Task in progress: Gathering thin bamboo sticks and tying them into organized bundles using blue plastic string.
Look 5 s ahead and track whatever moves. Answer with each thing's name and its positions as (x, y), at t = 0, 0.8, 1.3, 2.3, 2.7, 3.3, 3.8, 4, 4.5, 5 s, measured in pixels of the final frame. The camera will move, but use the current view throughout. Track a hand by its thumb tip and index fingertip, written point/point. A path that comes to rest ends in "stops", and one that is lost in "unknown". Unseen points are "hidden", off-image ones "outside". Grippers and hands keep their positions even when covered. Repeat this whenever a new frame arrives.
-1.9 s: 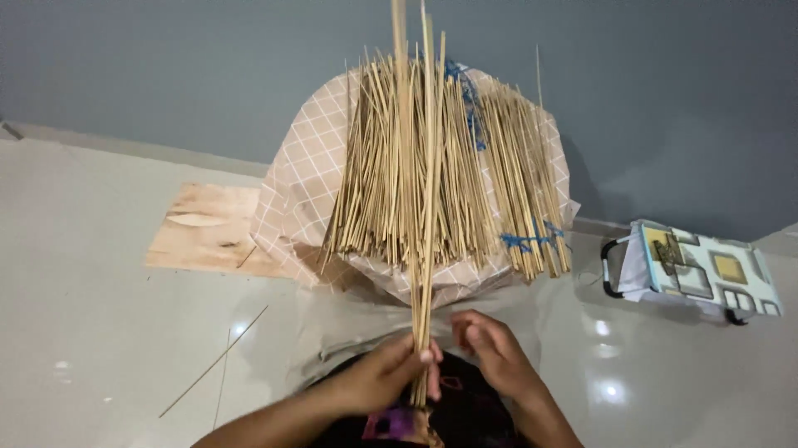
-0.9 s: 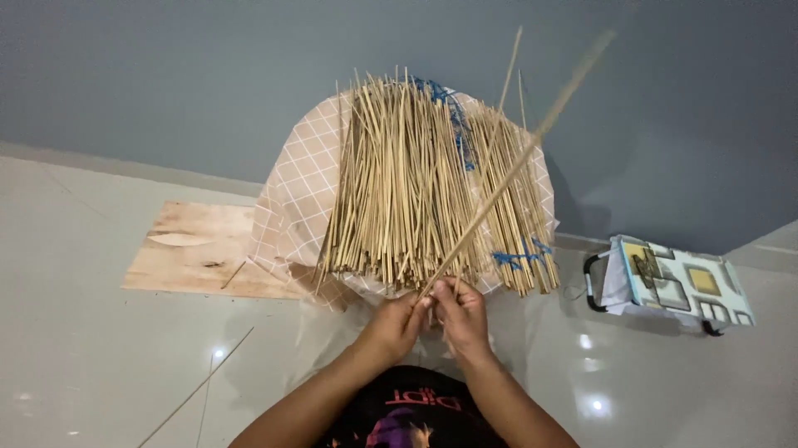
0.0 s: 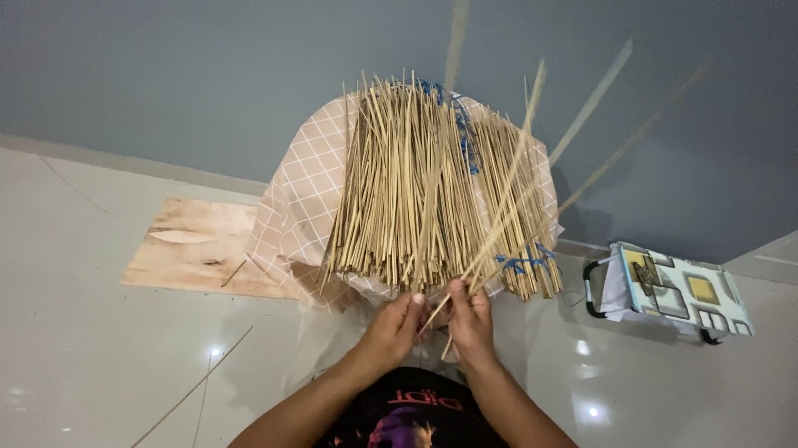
bundle of thin bamboo sticks: (514, 199) (548, 201) (613, 202) (622, 141) (635, 172) (612, 235) (607, 209) (619, 175) (590, 121) (605, 168)
left hand: (421, 301)/(426, 323) (436, 313)/(441, 323) (435, 316)/(436, 314) (347, 221)/(333, 227) (303, 213)/(304, 207) (410, 268)/(418, 254) (371, 237)/(364, 228) (336, 198)/(332, 200) (336, 201)/(331, 205) (380, 238)/(380, 234)
right hand: (457, 285)/(452, 290) (463, 287)/(453, 297) (486, 279)/(471, 274) (523, 219)/(505, 245) (533, 231)/(516, 257) (502, 246)/(481, 232) (560, 208)/(543, 213) (582, 174)/(552, 183) (511, 206)/(492, 215) (470, 232)/(466, 222)

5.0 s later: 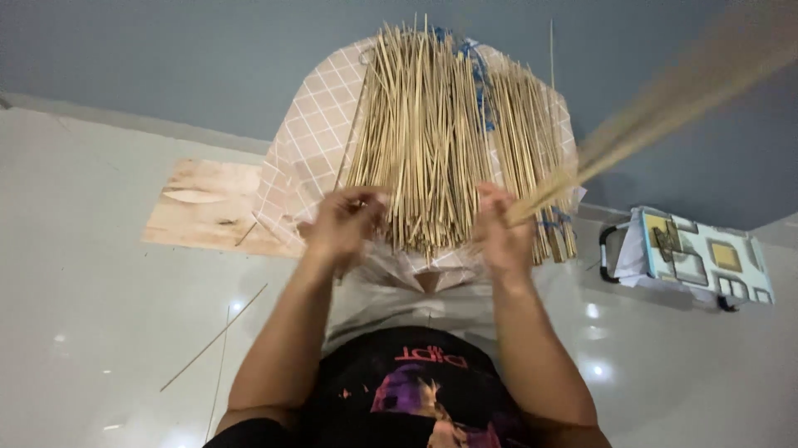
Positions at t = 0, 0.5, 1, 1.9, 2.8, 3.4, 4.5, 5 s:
bundle of thin bamboo sticks: (642, 124) (628, 170) (640, 179) (644, 174) (587, 88) (641, 99) (619, 114) (647, 142)
left hand: (386, 200)/(387, 196) (426, 227)/(423, 220) (368, 206)/(362, 186) (324, 196)/(322, 196) (324, 234)/(329, 240) (260, 224)/(267, 234) (417, 247)/(419, 247) (433, 257)/(437, 252)
right hand: (484, 196)/(479, 184) (509, 206)/(483, 207) (594, 175)/(565, 169) (547, 177)/(527, 181) (512, 172)/(499, 180) (533, 173)/(512, 179) (521, 170)/(503, 198) (533, 178)/(513, 182)

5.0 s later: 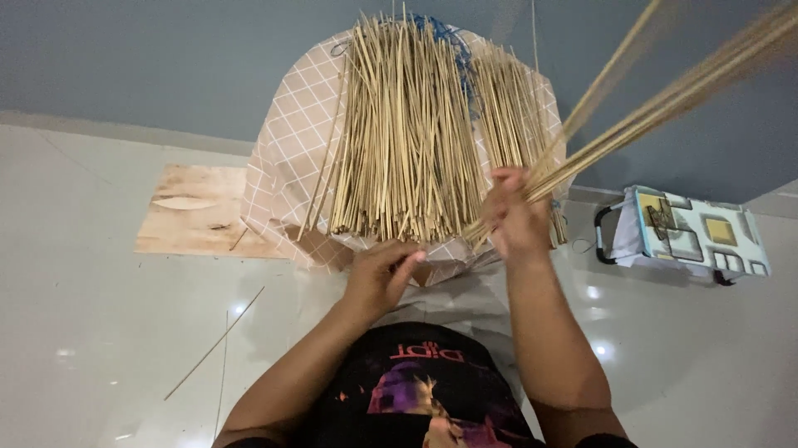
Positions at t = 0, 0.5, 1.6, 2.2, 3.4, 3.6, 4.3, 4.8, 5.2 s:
bundle of thin bamboo sticks: (623, 131) (648, 116) (272, 133) (249, 146) (312, 158) (363, 140) (262, 217) (260, 205) (276, 196)
left hand: (420, 256)/(424, 251) (425, 271)/(425, 260) (348, 172)/(373, 188) (332, 175)/(358, 213) (406, 227)/(415, 249) (415, 241)/(372, 189) (403, 191)/(394, 196) (329, 162)/(317, 171) (335, 163)/(321, 172)
right hand: (515, 172)/(496, 177) (564, 142)/(557, 158) (409, 253)/(414, 251) (402, 259)/(416, 215) (402, 273)/(416, 292) (415, 256)/(409, 269) (416, 195)/(415, 182) (473, 47)/(468, 46) (433, 29)/(428, 25)

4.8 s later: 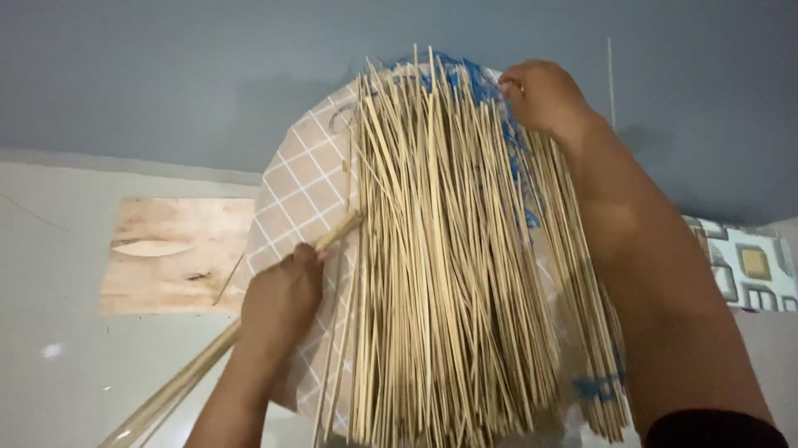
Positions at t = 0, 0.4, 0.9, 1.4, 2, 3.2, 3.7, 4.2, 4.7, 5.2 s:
bundle of thin bamboo sticks: (231, 336) (252, 319) (239, 330) (227, 396) outside outside (270, 440) (426, 287) (449, 290) (402, 335)
piece of blue plastic string: hidden (443, 58) (470, 34) (549, 140) (483, 402) outside outside outside (505, 420) (472, 395)
left hand: (321, 261)/(306, 267) (330, 258)/(312, 270) (330, 258)/(313, 269) (363, 317)/(344, 316) outside/(551, 410) outside outside outside outside/(506, 432) (475, 426)/(475, 418)
right hand: (512, 87)/(505, 82) (456, 46)/(450, 39) (491, 21)/(484, 18) (581, 165)/(585, 127) (513, 371)/(510, 377) outside outside outside (505, 424)/(491, 406) (481, 422)/(477, 389)

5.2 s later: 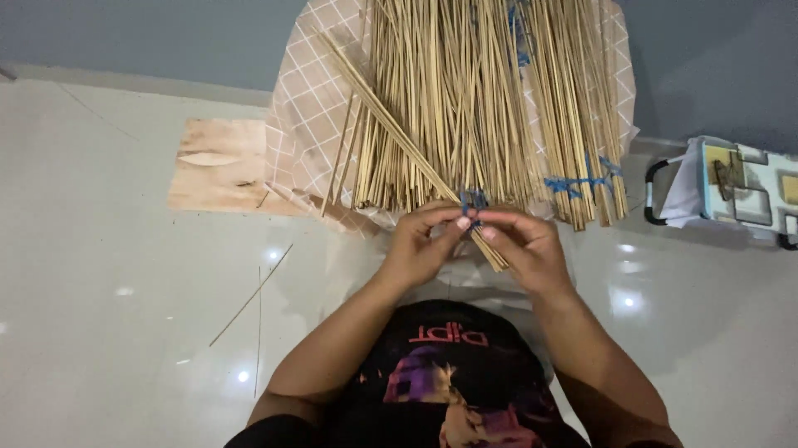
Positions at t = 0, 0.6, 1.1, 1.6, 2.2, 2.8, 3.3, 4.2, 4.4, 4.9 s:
bundle of thin bamboo sticks: (411, 152) (418, 149) (426, 153) (424, 158) (427, 166) (429, 160) (419, 158) (415, 168) (390, 149) outside
piece of blue plastic string: (473, 205) (471, 213) (485, 222) (478, 221) (475, 235) (470, 235) (467, 226) (468, 245) (464, 262) (316, 101)
left hand: (474, 227)/(474, 218) (468, 222)/(474, 213) (476, 232)/(486, 222) (468, 231)/(478, 224) (468, 251)/(469, 224) (464, 237)/(476, 225) (438, 228)/(443, 223) (444, 228)/(445, 239) (434, 221)/(442, 203) (287, 55)/(287, 48)
right hand: (481, 231)/(478, 209) (476, 230)/(474, 226) (491, 218)/(489, 211) (481, 230)/(476, 219) (475, 241)/(476, 225) (480, 228)/(472, 228) (505, 222)/(502, 223) (485, 263)/(487, 236) (477, 291)/(478, 258) (497, 263)/(502, 225)

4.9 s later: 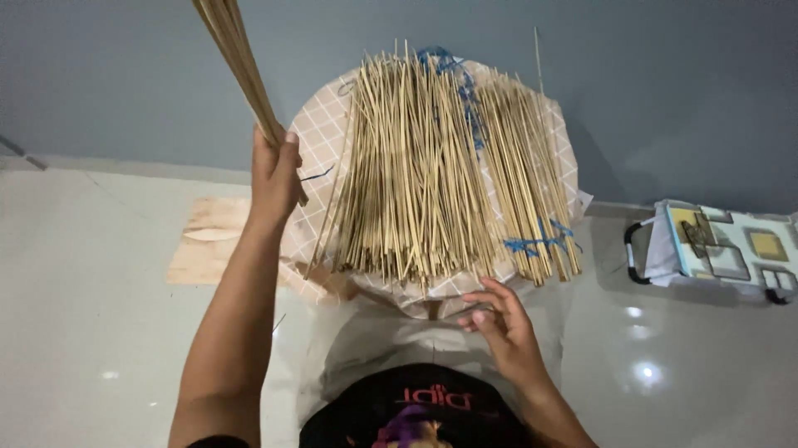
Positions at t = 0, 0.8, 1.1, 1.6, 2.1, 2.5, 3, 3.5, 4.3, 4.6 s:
bundle of thin bamboo sticks: (247, 77) (309, 163) (550, 145) (526, 175) (538, 175) (522, 180) (536, 176) stops
piece of blue plastic string: (312, 177) (446, 328) (573, 276) (559, 244) (555, 249) (538, 257) (559, 247) stops
pile of tied bamboo bundles: (524, 177) (524, 177) (524, 177) (524, 177) (524, 177) (509, 183) (525, 181) stops
single thin bamboo stick: (330, 205) (330, 205) (330, 205) (330, 205) (330, 205) (330, 205) (330, 205) (335, 194) (340, 180) (322, 195)
left hand: (289, 141)/(289, 136) (403, 284)/(417, 295) (398, 291)/(416, 261) (401, 302)/(417, 292) (399, 302)/(413, 294) (402, 303)/(416, 295) (349, 238)/(354, 231) (358, 204)/(355, 207) (339, 196)/(341, 200) (316, 219)/(319, 224)
right hand: (478, 316)/(481, 281) (425, 336)/(415, 330) (560, 282)/(551, 297) (561, 251)/(573, 244) (539, 208)/(562, 196) (517, 217)/(540, 199) (579, 270)/(596, 242) (576, 294)/(590, 272) (546, 309)/(559, 281) (538, 306)/(553, 278)

